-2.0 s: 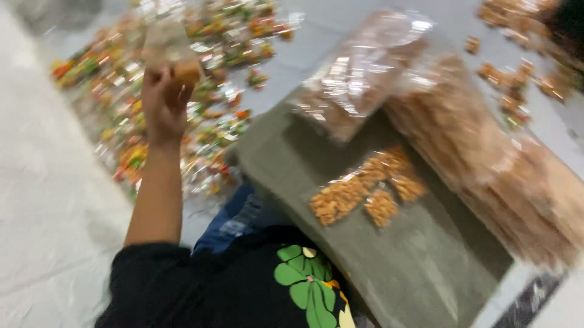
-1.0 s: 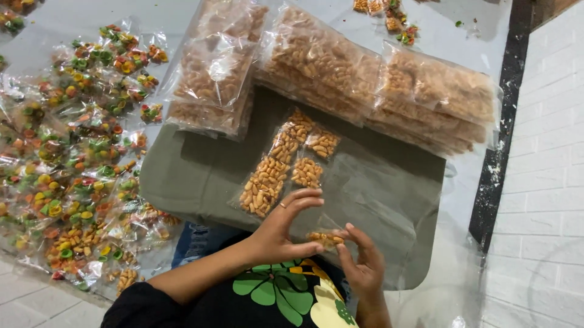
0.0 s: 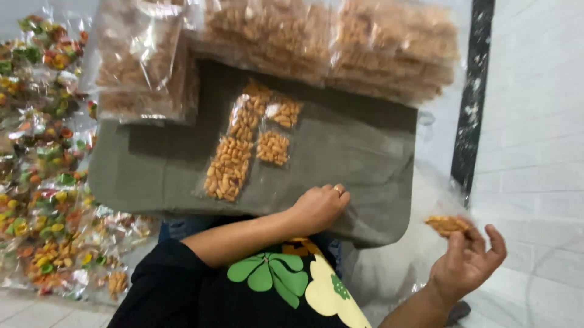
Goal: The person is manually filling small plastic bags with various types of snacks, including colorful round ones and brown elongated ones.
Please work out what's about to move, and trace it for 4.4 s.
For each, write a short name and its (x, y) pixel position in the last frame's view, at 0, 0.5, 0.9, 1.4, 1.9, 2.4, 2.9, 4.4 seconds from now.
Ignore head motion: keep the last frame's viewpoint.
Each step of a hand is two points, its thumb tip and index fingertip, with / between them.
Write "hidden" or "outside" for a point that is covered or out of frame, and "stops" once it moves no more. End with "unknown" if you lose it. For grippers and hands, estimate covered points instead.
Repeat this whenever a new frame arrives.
small packet of brown snacks: (447, 224) (368, 211) (327, 200) (275, 186) (248, 185) (266, 177) stops
large clear bag of snack packets: (287, 159) (283, 167) (271, 166) (263, 163) (273, 163) (274, 156) (287, 157) (287, 157)
left hand: (336, 204)/(336, 201) (315, 215)/(314, 212) (310, 225)/(312, 218) (274, 229)/(274, 208) (223, 209)/(208, 163) (224, 207)/(206, 162) (221, 204)/(201, 160) (50, 226)/(19, 218)
right hand: (455, 237)/(488, 227) (380, 213)/(376, 201) (296, 205)/(284, 196) (284, 214)/(263, 195) (258, 214)/(242, 191) (260, 214)/(244, 187) (312, 206)/(304, 177) (347, 186)/(357, 167)

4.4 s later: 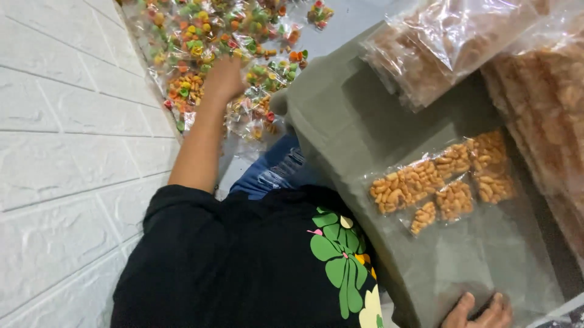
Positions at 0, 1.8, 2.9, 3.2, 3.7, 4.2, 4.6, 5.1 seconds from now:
small packet of brown snacks: hidden (323, 70) outside outside outside outside (415, 252) (423, 242)
large clear bag of snack packets: (461, 219) (461, 219) (461, 219) (461, 219) (450, 241) (431, 236) (431, 233) (444, 234)
left hand: (244, 86)/(236, 62) (307, 62)/(304, 61) (282, 73)/(276, 48) (421, 260)/(446, 267) outside outside outside outside/(438, 327)
right hand: (468, 296)/(496, 295) outside outside outside outside outside (430, 289)/(423, 265) (427, 271)/(433, 246)

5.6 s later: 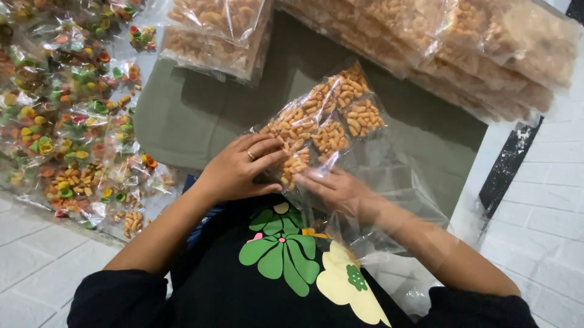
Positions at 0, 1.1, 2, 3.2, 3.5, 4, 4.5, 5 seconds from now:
small packet of brown snacks: hidden hidden (322, 160) (346, 163) (346, 163) hidden hidden hidden
small packet of brown snacks: (295, 169) (294, 172) (297, 170) (326, 174) (326, 174) hidden hidden hidden
large clear bag of snack packets: (342, 155) (345, 152) (343, 156) (357, 163) (361, 159) (341, 188) (330, 181) (333, 187)
left hand: (283, 185)/(285, 152) (284, 186)/(287, 152) (283, 185)/(289, 152) (347, 244)/(385, 235) (372, 247)/(396, 238) (292, 286)/(334, 279) (363, 239)/(384, 215) (359, 232)/(379, 211)
right hand: (319, 187)/(298, 175) (304, 185)/(293, 178) (331, 196)/(314, 177) (477, 251)/(486, 237) (484, 258)/(492, 245) (406, 251)/(411, 249) (392, 284)/(394, 278) (391, 291)/(393, 273)

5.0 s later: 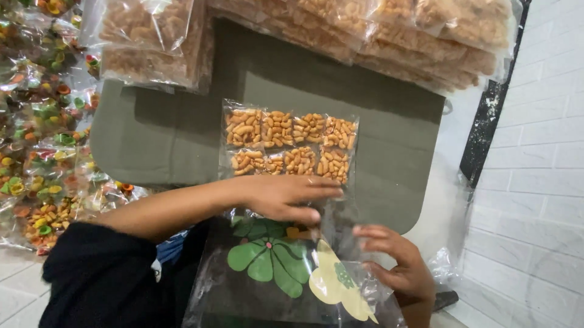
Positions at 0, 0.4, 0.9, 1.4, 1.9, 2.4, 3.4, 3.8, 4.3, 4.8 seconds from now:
large clear bag of snack packets: (288, 178) (293, 178) (294, 183) (290, 163) (296, 144) (323, 132) (302, 159) stops
left hand: (315, 217)/(337, 193) (215, 206)/(236, 197) (235, 207)/(232, 200) (241, 160)/(242, 151) (243, 137)/(240, 117) (257, 139)/(254, 143) (240, 179)/(230, 147) (288, 194)/(296, 155) (289, 195)/(299, 157) (254, 193)/(275, 154)
right hand: (362, 269)/(360, 251) (355, 224)/(355, 196) (359, 210)/(347, 204) (369, 174)/(368, 159) (351, 152)/(353, 123) (387, 160)/(395, 154) (354, 184)/(364, 169) (362, 185)/(377, 160) (320, 185)/(329, 151) (319, 183)/(330, 148)

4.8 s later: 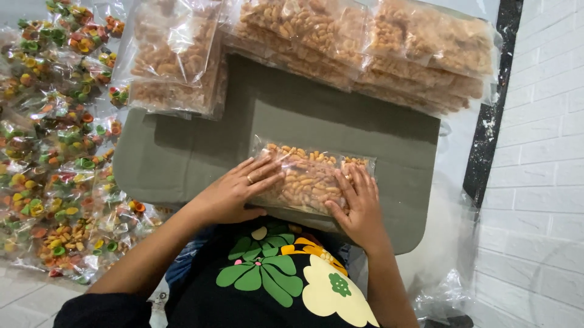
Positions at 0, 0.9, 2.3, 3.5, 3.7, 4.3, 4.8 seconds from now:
large clear bag of snack packets: (312, 179) (324, 217) (301, 9) stops
empty clear plastic bag: hidden hidden hidden (524, 247) (520, 243) (322, 163) (330, 157)
left hand: (263, 212)/(283, 175) (268, 216)/(271, 205) unknown
right hand: (324, 203)/(335, 170) (436, 243)/(396, 195) (462, 224)/(461, 207) (483, 249)/(480, 241) (523, 249)/(529, 228) (314, 203)/(317, 177) (319, 207)/(332, 174)

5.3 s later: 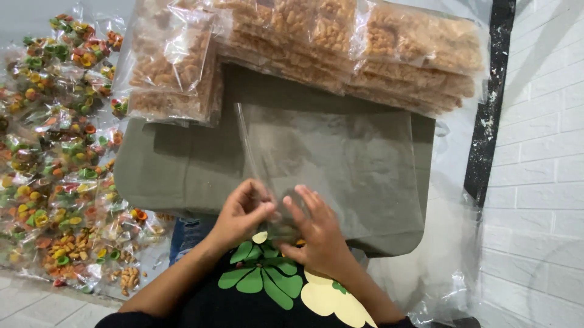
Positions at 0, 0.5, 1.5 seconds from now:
empty clear plastic bag: (330, 169) (289, 253) (303, 166)
left hand: (271, 209)/(265, 201) (290, 223)/(310, 217) (296, 191)/(312, 166)
right hand: (278, 243)/(285, 199) (376, 311)/(353, 321) (363, 197)/(371, 176)

